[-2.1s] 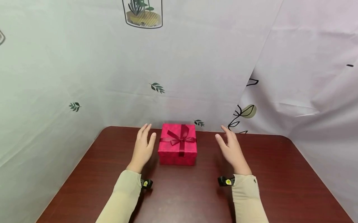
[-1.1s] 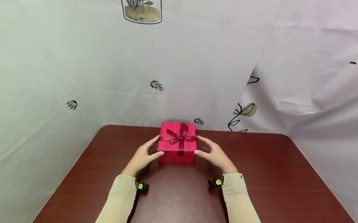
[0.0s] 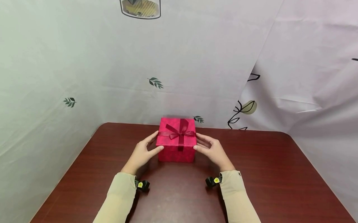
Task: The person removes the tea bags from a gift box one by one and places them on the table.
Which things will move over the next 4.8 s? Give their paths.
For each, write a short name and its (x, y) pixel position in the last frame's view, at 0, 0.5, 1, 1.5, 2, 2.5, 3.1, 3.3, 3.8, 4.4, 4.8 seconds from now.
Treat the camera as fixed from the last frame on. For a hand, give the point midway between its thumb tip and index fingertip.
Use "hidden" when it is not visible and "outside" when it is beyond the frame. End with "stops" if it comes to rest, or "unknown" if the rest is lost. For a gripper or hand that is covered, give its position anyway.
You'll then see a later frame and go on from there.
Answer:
red gift box lid with bow: (177, 134) (176, 129) (173, 125) (162, 125) (144, 126) (131, 133) (132, 142) stops
left hand: (157, 140) (156, 135) (151, 130) (136, 126) (116, 125) (103, 132) (106, 140) (107, 141) (110, 143) (112, 142) (113, 141)
right hand: (192, 141) (193, 135) (191, 132) (180, 135) (159, 137) (141, 140) (141, 149) (141, 150) (141, 153) (136, 154) (138, 155)

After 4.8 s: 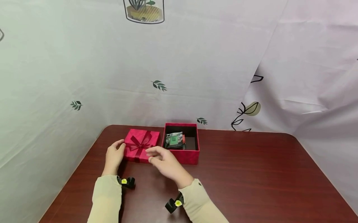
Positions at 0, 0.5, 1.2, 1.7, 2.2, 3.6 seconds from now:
green-label tea bag: (175, 140) (175, 140) (175, 140) (174, 140) (173, 140) (177, 133)
left hand: (118, 143) (127, 130) (162, 143) unknown
right hand: (143, 157) (172, 139) (181, 132) (179, 134) (177, 137) (183, 133)

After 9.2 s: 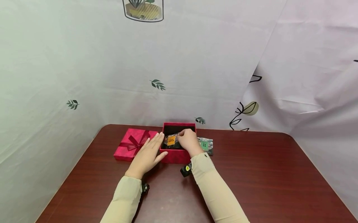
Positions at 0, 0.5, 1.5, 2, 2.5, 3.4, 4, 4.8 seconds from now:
orange-label tea bag: (172, 141) (171, 141) (172, 135) (177, 133) (187, 132) (215, 129) (224, 140) (225, 146)
right hand: (175, 137) (173, 139) (174, 135) (181, 133) (193, 133) (224, 132) (233, 140) (234, 147)

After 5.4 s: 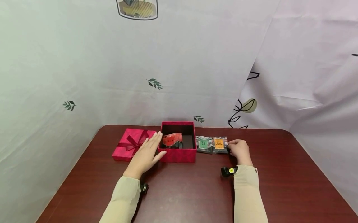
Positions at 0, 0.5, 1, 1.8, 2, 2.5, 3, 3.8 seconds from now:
right hand: (228, 146) (221, 133) (200, 132) (178, 129) (176, 131) (174, 134) (173, 135) (171, 139)

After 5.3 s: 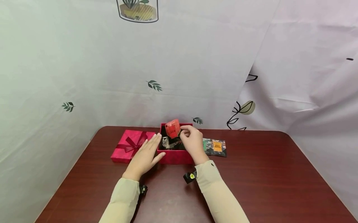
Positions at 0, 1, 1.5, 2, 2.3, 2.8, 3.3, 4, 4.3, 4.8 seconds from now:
red tea bag: (173, 130) (206, 129) (223, 129) (235, 138) (237, 144) (236, 148) stops
right hand: (178, 131) (215, 131) (233, 132) (245, 140) (247, 146) (246, 150) (249, 145) (227, 131) (216, 130) (196, 135)

